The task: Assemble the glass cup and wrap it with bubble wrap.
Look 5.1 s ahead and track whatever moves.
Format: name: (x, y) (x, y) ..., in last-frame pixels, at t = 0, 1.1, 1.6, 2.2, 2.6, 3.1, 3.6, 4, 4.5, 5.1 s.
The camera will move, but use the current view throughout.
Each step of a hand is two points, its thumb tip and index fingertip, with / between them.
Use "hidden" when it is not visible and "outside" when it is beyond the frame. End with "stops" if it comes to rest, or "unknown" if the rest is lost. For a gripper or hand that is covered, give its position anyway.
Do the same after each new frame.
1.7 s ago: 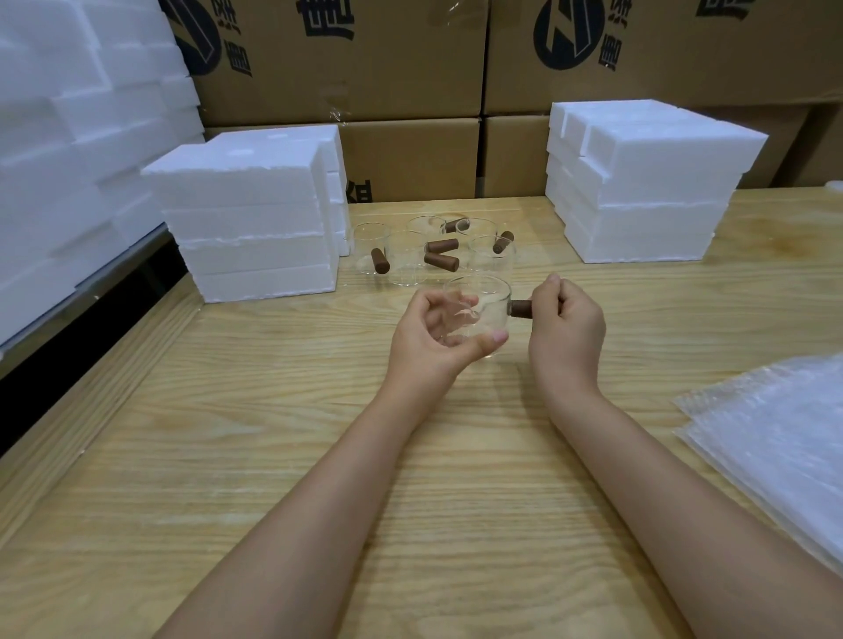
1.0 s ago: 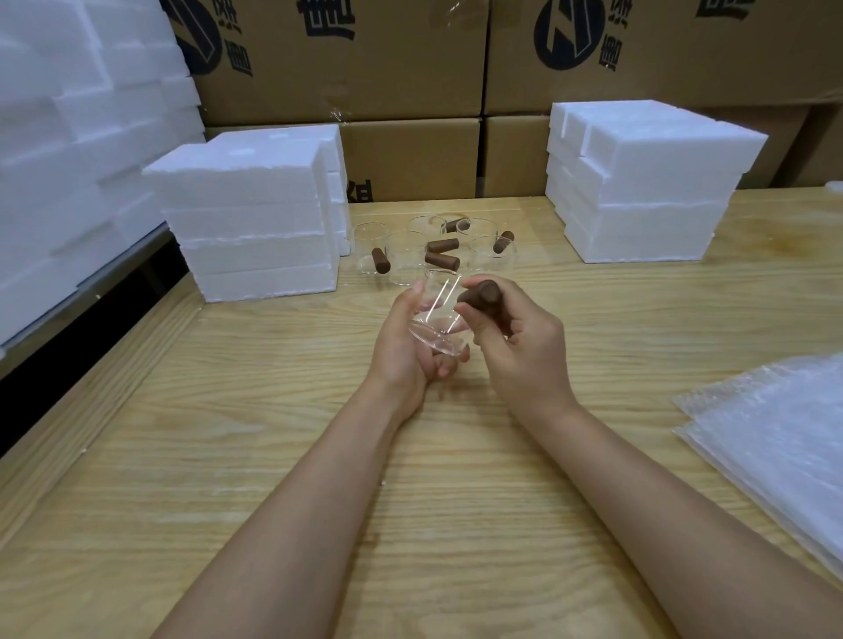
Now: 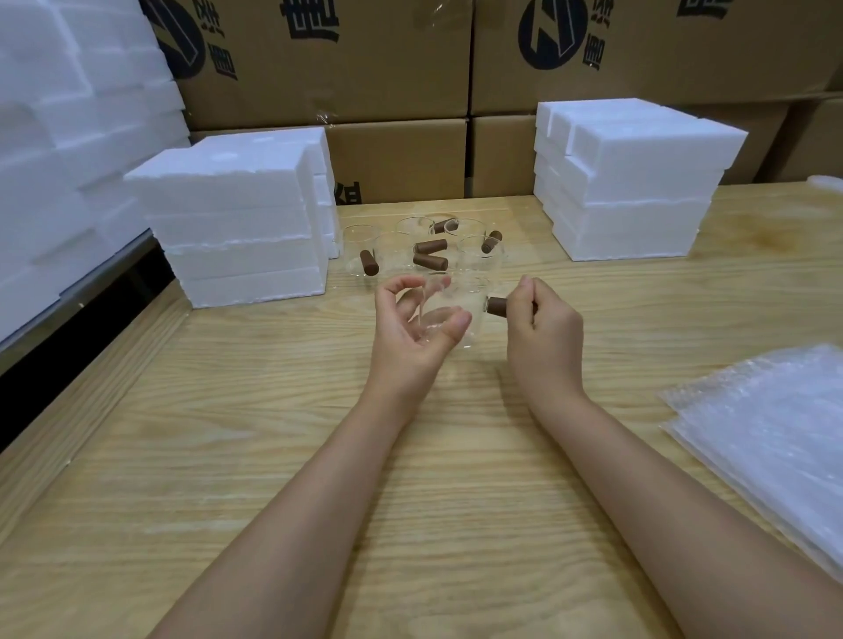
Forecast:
bubble wrap bag: (776, 427) (776, 427) (776, 427) (776, 427) (776, 427) (776, 427) (776, 427) (776, 427) (776, 427) (773, 449)
left hand: (468, 316)/(427, 285) (477, 328)/(439, 269) (486, 342)/(454, 274) (487, 345)/(451, 281) (491, 346)/(451, 274) (484, 353)/(439, 297) (485, 348)/(443, 289) (485, 344)/(436, 303) (482, 347)/(431, 309) (481, 342)/(421, 282)
right hand: (525, 280)/(515, 323) (511, 281)/(508, 292) (506, 304)/(502, 305) (511, 306)/(504, 308) (526, 303)/(517, 307) (532, 292)/(518, 296) (530, 301)/(517, 303) (515, 282)/(508, 309) (523, 280)/(536, 284) (708, 424)/(775, 447)

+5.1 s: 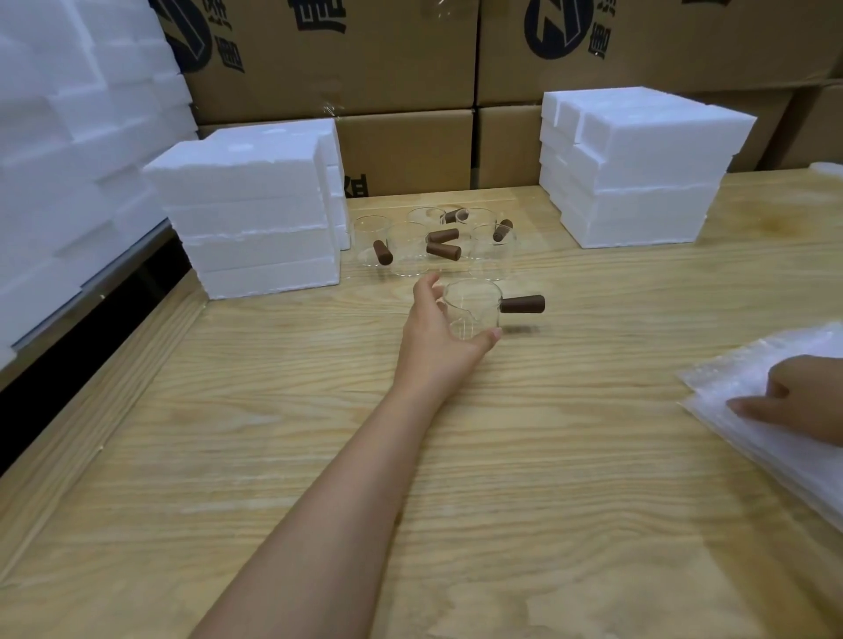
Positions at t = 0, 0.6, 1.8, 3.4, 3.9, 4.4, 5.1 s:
glass cup with wooden handle: (472, 311) (476, 313) (476, 313) (480, 303) (459, 225) (446, 273) (478, 255)
bubble wrap bag: (786, 424) (739, 269) (546, 328) (551, 387) (473, 308) (462, 322) (474, 289)
left hand: (499, 327)/(438, 270) (458, 273)/(436, 254) (474, 325)/(489, 283) (482, 337)/(513, 341) (428, 276)/(404, 234) (466, 285)/(425, 243) (426, 261)/(415, 230)
right hand: (721, 404)/(788, 423) (740, 146)/(726, 183) (570, 308)/(584, 299) (517, 290)/(509, 302) (526, 239)/(500, 244) (506, 288)/(470, 284) (534, 276)/(525, 264)

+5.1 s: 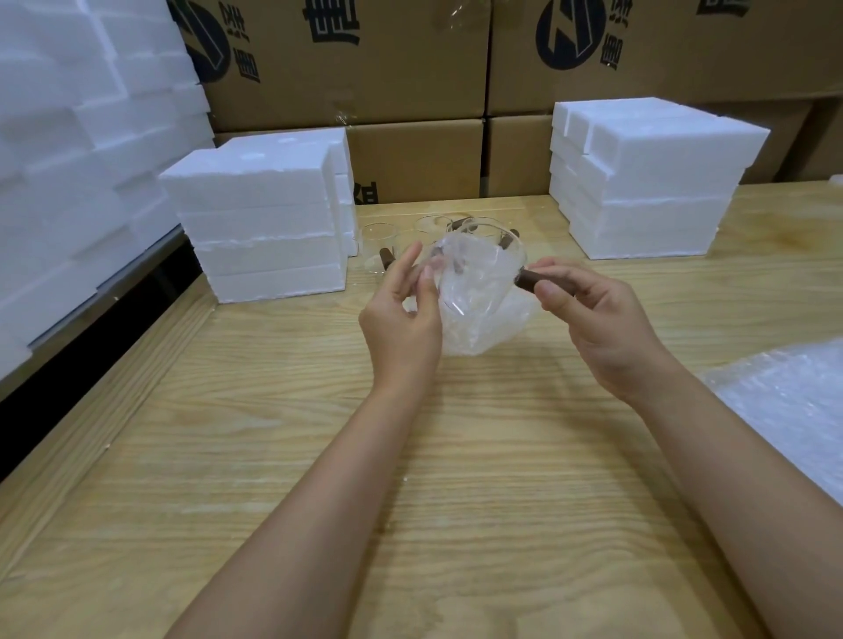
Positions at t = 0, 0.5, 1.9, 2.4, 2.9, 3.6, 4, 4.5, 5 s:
glass cup with wooden handle: (477, 267) (465, 300) (479, 289) (465, 303) (445, 297) (456, 302) (476, 304) (485, 343) (495, 349)
bubble wrap bag: (474, 300) (474, 300) (512, 292) (499, 304) (467, 290) (511, 266) (525, 240) (503, 283) (498, 339)
left hand: (428, 271)/(418, 240) (445, 265)/(448, 233) (484, 286)/(480, 284) (476, 264)/(484, 262) (425, 263)/(464, 266) (464, 284)/(489, 277) (448, 279)/(458, 280) (484, 327)/(497, 301) (493, 333)/(510, 312)
right hand: (534, 289)/(526, 276) (505, 322)/(506, 315) (509, 311)/(507, 300) (463, 326)/(464, 328) (514, 345)/(517, 343) (503, 286)/(503, 282) (536, 244)/(538, 244) (513, 267)/(519, 277) (478, 319)/(470, 313)

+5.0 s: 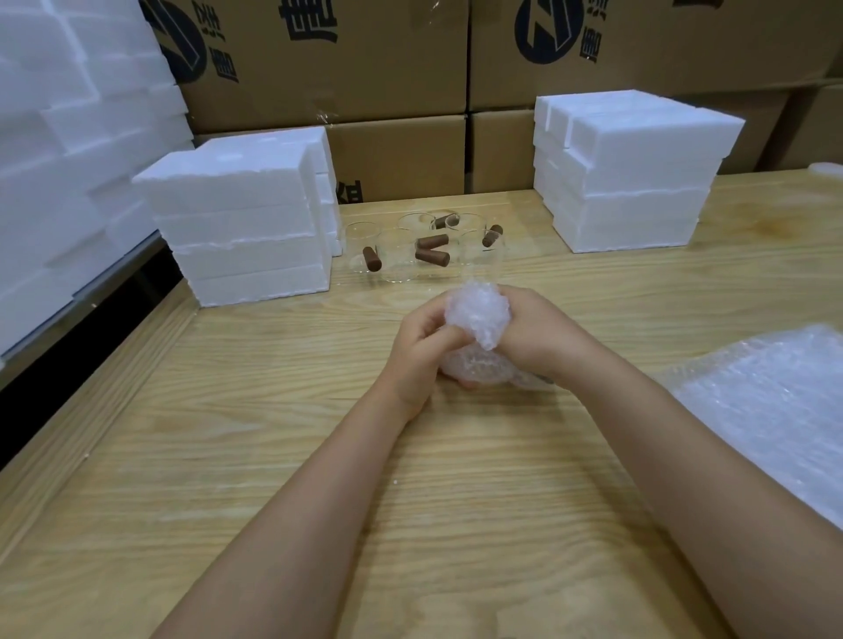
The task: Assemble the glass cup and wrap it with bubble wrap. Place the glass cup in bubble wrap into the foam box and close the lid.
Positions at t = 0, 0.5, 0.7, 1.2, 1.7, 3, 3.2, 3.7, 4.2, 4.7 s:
glass cup with wooden handle: (474, 345) (474, 340) (475, 340) (465, 327) (466, 325) (472, 308) (470, 309) (459, 320) (475, 313) (475, 313)
bubble wrap bag: (479, 335) (479, 337) (478, 339) (467, 322) (469, 321) (480, 306) (476, 308) (465, 317) (487, 307) (487, 307)
left hand: (473, 329)/(489, 308) (449, 329)/(475, 297) (467, 340)/(487, 300) (452, 315)/(471, 283) (446, 328)/(470, 279) (498, 336)/(462, 278) (500, 343)/(451, 281) (492, 353)/(429, 300) (527, 207)/(481, 193) (585, 206)/(559, 212)
right hand: (459, 315)/(452, 310) (468, 306)/(452, 291) (488, 314)/(459, 282) (460, 339)/(463, 275) (463, 319)/(459, 280) (516, 290)/(504, 277) (506, 299)/(513, 296) (489, 312)/(496, 301) (662, 235)/(661, 219) (734, 203)/(714, 205)

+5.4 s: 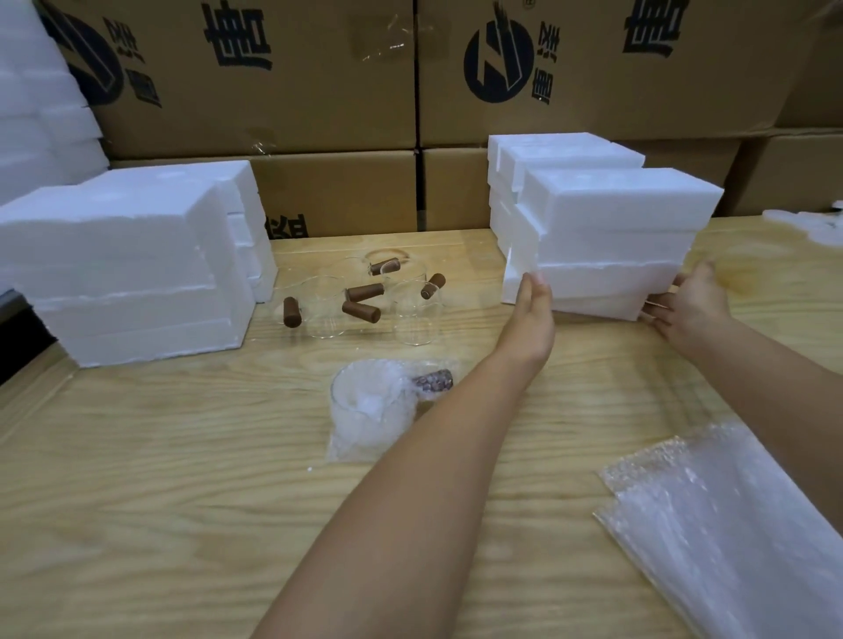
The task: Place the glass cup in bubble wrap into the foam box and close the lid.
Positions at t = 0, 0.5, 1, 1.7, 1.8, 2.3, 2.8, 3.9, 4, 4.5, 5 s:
glass cup with wooden handle: (373, 404) (373, 404) (373, 404) (373, 404) (373, 404) (373, 404) (373, 404) (373, 404) (373, 404) (369, 396) (351, 356)
bubble wrap bag: (381, 404) (381, 404) (381, 404) (381, 404) (381, 404) (381, 404) (381, 404) (381, 404) (381, 404) (373, 399) (356, 360)
white foam box half: (622, 196) (615, 203) (606, 222) (518, 178) (453, 182) (121, 336) (126, 398) (406, 533) (413, 526) stops
white foam box half: (614, 246) (605, 255) (602, 277) (519, 250) (457, 255) (133, 416) (132, 469) outside stops
white foam box half: (603, 281) (597, 291) (596, 304) (554, 317) stops
white foam box half: (593, 307) (537, 382) (537, 382) (537, 382) (537, 382) (537, 382) (537, 382) (537, 382) (537, 382) (537, 382) hidden
left hand: (537, 274)/(530, 271) (513, 274)/(520, 279) (505, 248)/(507, 244) (427, 167)/(439, 220) (365, 171)/(376, 214) outside/(56, 336) outside/(56, 391) (300, 459)/(253, 499) (308, 449)/(262, 483) (373, 407)/(360, 346) (356, 356)/(341, 294)
right hand: (709, 254)/(651, 270) (708, 265)/(661, 289) (708, 238)/(664, 251) (662, 209)/(609, 252) (606, 206)/(552, 247) (294, 337)/(307, 365) (289, 356)/(286, 373) (496, 416)/(537, 447) (505, 396)/(538, 441) (434, 403)/(429, 376) (439, 331)/(434, 341)

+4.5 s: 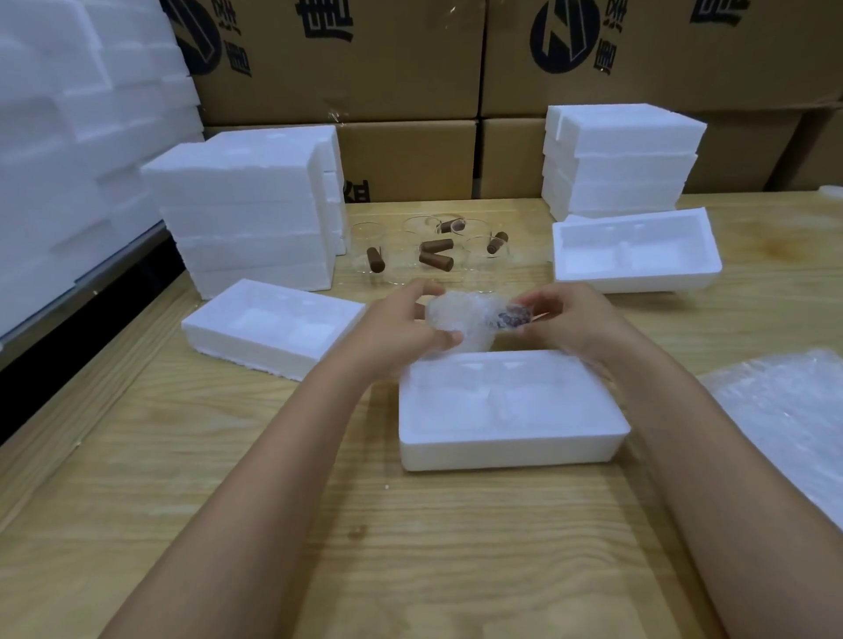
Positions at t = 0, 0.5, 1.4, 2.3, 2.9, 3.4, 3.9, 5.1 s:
glass cup with wooden handle: (461, 320) (460, 278) (460, 288) (457, 277) (460, 310) (457, 322) (449, 331) (441, 350)
bubble wrap bag: (469, 319) (470, 277) (469, 286) (467, 279) (468, 307) (464, 320) (457, 331) (451, 351)
left hand: (463, 330)/(448, 283) (470, 275)/(442, 234) (439, 268)/(452, 264) (439, 281)/(437, 248) (455, 273)/(449, 285) (446, 302)/(442, 288) (446, 323)/(432, 301) (357, 347)/(332, 312)
right hand: (509, 334)/(506, 311) (524, 267)/(520, 275) (517, 269)/(522, 302) (525, 311)/(526, 288) (528, 320)/(532, 304) (512, 332)/(525, 314) (508, 334)/(517, 320) (517, 348)/(491, 325)

